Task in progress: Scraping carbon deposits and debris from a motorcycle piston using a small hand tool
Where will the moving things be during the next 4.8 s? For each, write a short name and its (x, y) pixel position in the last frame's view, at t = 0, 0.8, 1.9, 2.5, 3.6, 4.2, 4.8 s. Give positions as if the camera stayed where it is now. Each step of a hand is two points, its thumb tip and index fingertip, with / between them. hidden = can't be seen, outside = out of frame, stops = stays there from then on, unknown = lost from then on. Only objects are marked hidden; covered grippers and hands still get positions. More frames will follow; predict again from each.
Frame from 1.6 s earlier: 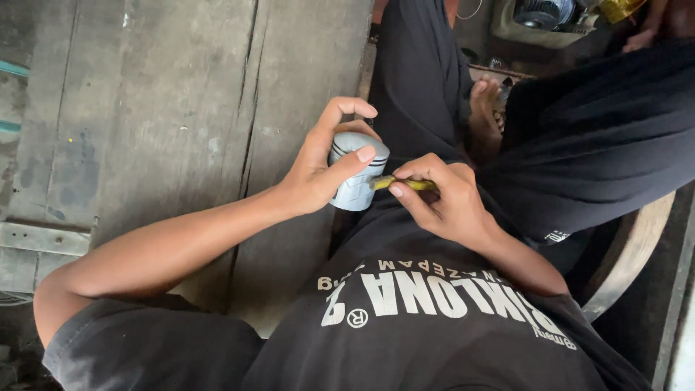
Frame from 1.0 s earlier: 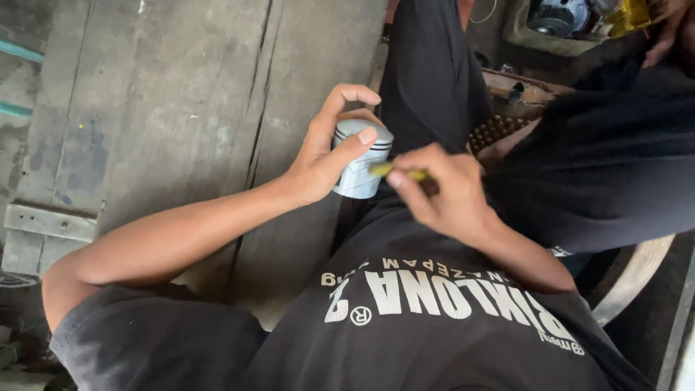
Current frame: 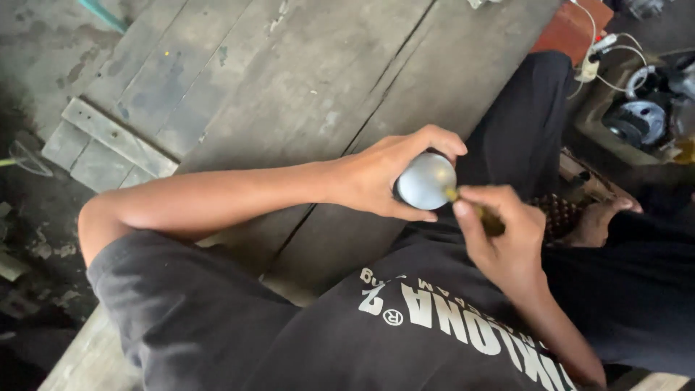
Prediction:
silver motorcycle piston: (426, 181) (416, 170) (404, 179) (405, 178) (414, 178) (416, 168) (409, 186)
yellow-handled scraping tool: (478, 212) (548, 317) (455, 199) (470, 197) (472, 186) (467, 198) (461, 206)
left hand: (435, 211)/(458, 151) (414, 206)/(447, 162) (413, 217)/(438, 175) (411, 213)/(440, 171) (410, 210)/(435, 168) (423, 211)/(443, 159) (446, 169)/(454, 177)
right hand: (462, 204)/(461, 193) (378, 289)/(374, 318) (438, 193)/(442, 185) (454, 194)/(456, 189) (445, 172)/(450, 169) (446, 193)/(457, 186) (447, 202)/(448, 196)

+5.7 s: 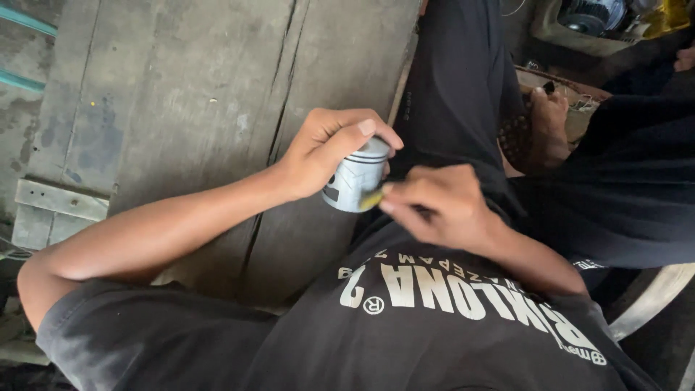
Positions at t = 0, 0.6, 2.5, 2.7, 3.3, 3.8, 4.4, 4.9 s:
silver motorcycle piston: (355, 175) (354, 175) (626, 108) (510, 132) (510, 183) (548, 184) (641, 201) (626, 229)
yellow-handled scraping tool: (396, 193) (401, 205) outside (595, 163) (585, 171) (568, 212) (619, 228) (620, 244)
left hand: (372, 124)/(393, 151) (366, 127)/(391, 152) (660, 5)/outside (511, 69)/(547, 62) (516, 144)/(543, 116) (560, 148)/(596, 120) (665, 173)/outside (661, 194)/(693, 187)
right hand: (390, 198)/(382, 195) (379, 205)/(375, 201) (639, 131)/(661, 114) (562, 165)/(578, 138) (562, 176)/(571, 164) (561, 204)/(572, 215) (619, 241)/(633, 223) (624, 254)/(628, 249)

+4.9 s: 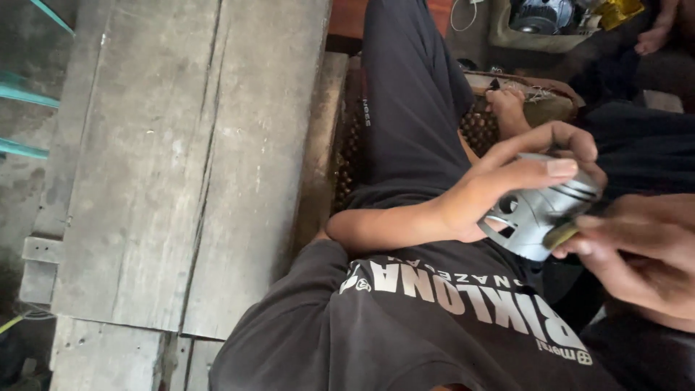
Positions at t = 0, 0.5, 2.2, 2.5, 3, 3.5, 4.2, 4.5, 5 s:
silver motorcycle piston: (540, 210) (518, 231) (599, 151) (537, 160) (324, 161) (294, 178) (307, 172) (308, 173) (302, 176)
yellow-handled scraping tool: (573, 230) (576, 258) (612, 317) (576, 335) (559, 329) (373, 194) (372, 181) (365, 190) (369, 182)
left hand: (557, 171)/(591, 160) (545, 202)/(588, 174) (579, 142)/(580, 132) (555, 125)/(561, 118) (318, 117)/(343, 116) (291, 150)/(305, 138) (316, 163)/(331, 134) (316, 171)/(338, 139) (325, 177)/(338, 150)
right hand: (581, 240)/(580, 234) (591, 263)/(575, 256) (651, 335)/(602, 301) (655, 357)/outside (660, 359)/outside (353, 206)/(350, 188) (344, 188)/(332, 180) (342, 195)/(327, 189) (349, 186)/(338, 176)

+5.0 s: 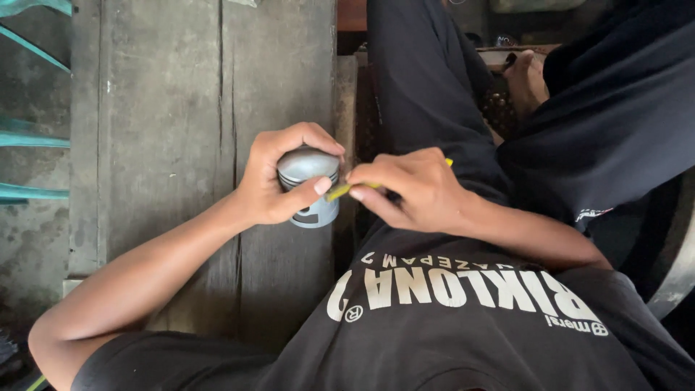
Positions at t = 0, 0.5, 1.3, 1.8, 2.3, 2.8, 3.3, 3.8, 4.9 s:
yellow-handled scraping tool: (378, 182) (372, 194) (372, 200) (378, 181) (382, 176) (373, 194) stops
left hand: (333, 183)/(342, 154) (324, 173)/(341, 150) (323, 168)/(343, 148) stops
right hand: (358, 189)/(346, 180) (350, 204)/(340, 200) (349, 211)/(342, 207) (359, 188)/(349, 181) (359, 180)/(353, 171) (353, 202)/(344, 196) (354, 198)/(342, 195) stops

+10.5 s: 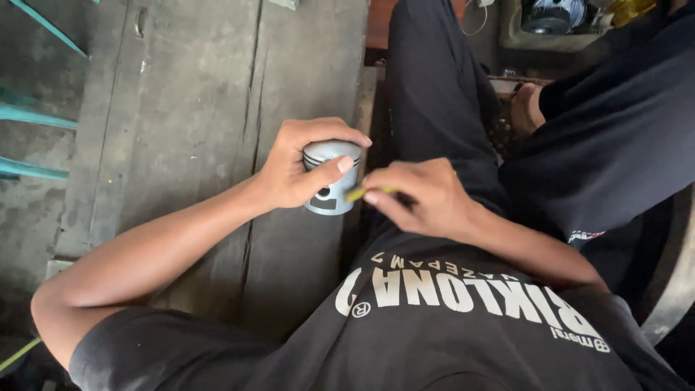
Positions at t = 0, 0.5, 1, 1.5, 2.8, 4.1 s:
left hand: (351, 158)/(367, 146) (348, 156)/(367, 145) (349, 158)/(366, 147) (349, 158)/(367, 149) (338, 143)/(364, 148) (342, 151)/(368, 163)
right hand: (371, 194)/(364, 187) (368, 196)/(362, 192) (369, 193)/(364, 184) (374, 185)/(370, 177) (377, 185)/(372, 174) (370, 203)/(361, 197)

